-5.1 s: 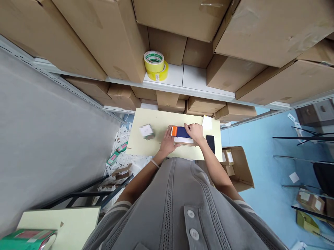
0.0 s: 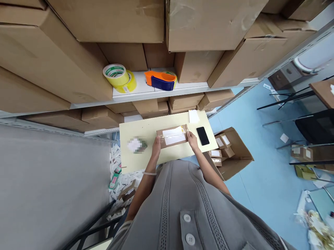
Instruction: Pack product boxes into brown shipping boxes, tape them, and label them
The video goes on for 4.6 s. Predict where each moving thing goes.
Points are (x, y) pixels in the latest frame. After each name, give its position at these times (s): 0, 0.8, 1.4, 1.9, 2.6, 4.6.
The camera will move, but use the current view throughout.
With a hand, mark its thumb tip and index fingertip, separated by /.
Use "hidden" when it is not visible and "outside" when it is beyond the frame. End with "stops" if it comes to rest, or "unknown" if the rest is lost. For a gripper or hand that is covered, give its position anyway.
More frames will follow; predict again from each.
small brown shipping box: (173, 136) (176, 131) (177, 137) (170, 160) outside outside
left hand: (158, 135)/(162, 137) (148, 136)/(156, 135) (148, 144)/(156, 142) (146, 198)/(152, 185) outside unknown
right hand: (188, 132)/(185, 134) (203, 126)/(199, 132) (197, 126)/(197, 131) (175, 135)/(178, 136) (131, 245)/(133, 232) outside

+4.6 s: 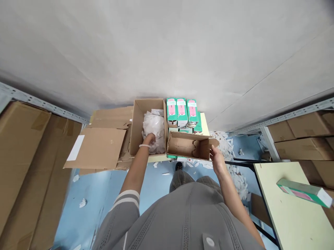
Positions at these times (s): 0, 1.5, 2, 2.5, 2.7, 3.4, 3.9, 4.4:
wad of white packing paper: hidden (175, 143) (177, 146) (181, 147) (181, 147) (181, 146) (185, 146) (181, 145)

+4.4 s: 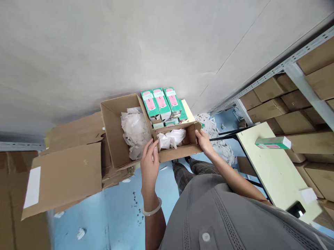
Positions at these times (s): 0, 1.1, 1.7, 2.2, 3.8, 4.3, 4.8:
small brown shipping box: (177, 142) (279, 151) (320, 177) (309, 171) outside stops
green and pink product box: (273, 143) (273, 143) (273, 143) (273, 143) (328, 162) (330, 179) (330, 180)
wad of white packing paper: (171, 139) (268, 148) (308, 171) (299, 168) outside hidden hidden
left hand: (156, 149)/(159, 141) (270, 146)/(267, 143) (306, 161)/(308, 163) (297, 158)/(298, 162) (326, 152)/(314, 142) (325, 168)/(313, 166) (313, 167)/(303, 166)

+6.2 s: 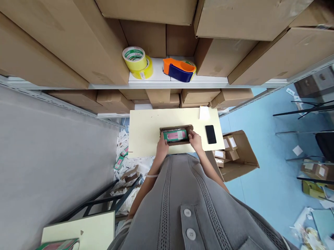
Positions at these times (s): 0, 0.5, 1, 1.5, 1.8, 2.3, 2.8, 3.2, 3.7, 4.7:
small brown shipping box: (176, 135) (175, 133) (175, 134) (175, 134) (175, 134) (175, 132) (175, 134) (174, 134) (175, 135) (174, 129)
left hand: (167, 139)/(163, 131) (152, 140)/(152, 131) (164, 139)/(164, 132) (163, 139)/(163, 133) (159, 146)/(160, 138) (163, 139)/(162, 137) (162, 139)/(157, 133) (162, 139)/(156, 133) (162, 140)/(157, 134) (170, 135)/(176, 125)
right hand: (190, 135)/(188, 130) (199, 133)/(198, 128) (188, 138)/(186, 128) (189, 136)/(187, 128) (195, 140)/(191, 133) (189, 136)/(191, 130) (189, 136)/(190, 131) (184, 130)/(184, 120) (179, 140)/(176, 131) (178, 136)/(176, 126)

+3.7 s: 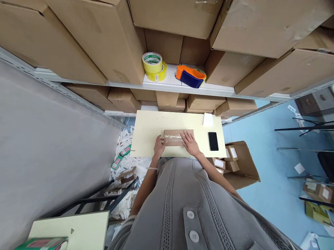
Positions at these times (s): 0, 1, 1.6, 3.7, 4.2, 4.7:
orange and blue tape dispenser: (190, 76) (190, 76) (189, 76) (184, 119) (180, 119) (175, 120)
small brown shipping box: (178, 138) (178, 132) (178, 124) hidden (177, 126) (177, 126)
left hand: (166, 141)/(161, 135) (175, 137)/(181, 127) (173, 130)/(180, 120) unknown
right hand: (183, 143)/(181, 134) (182, 139)/(181, 129) (195, 78)/(195, 73) (190, 111)/(190, 118) (186, 112)/(186, 119) (179, 112)/(182, 119)

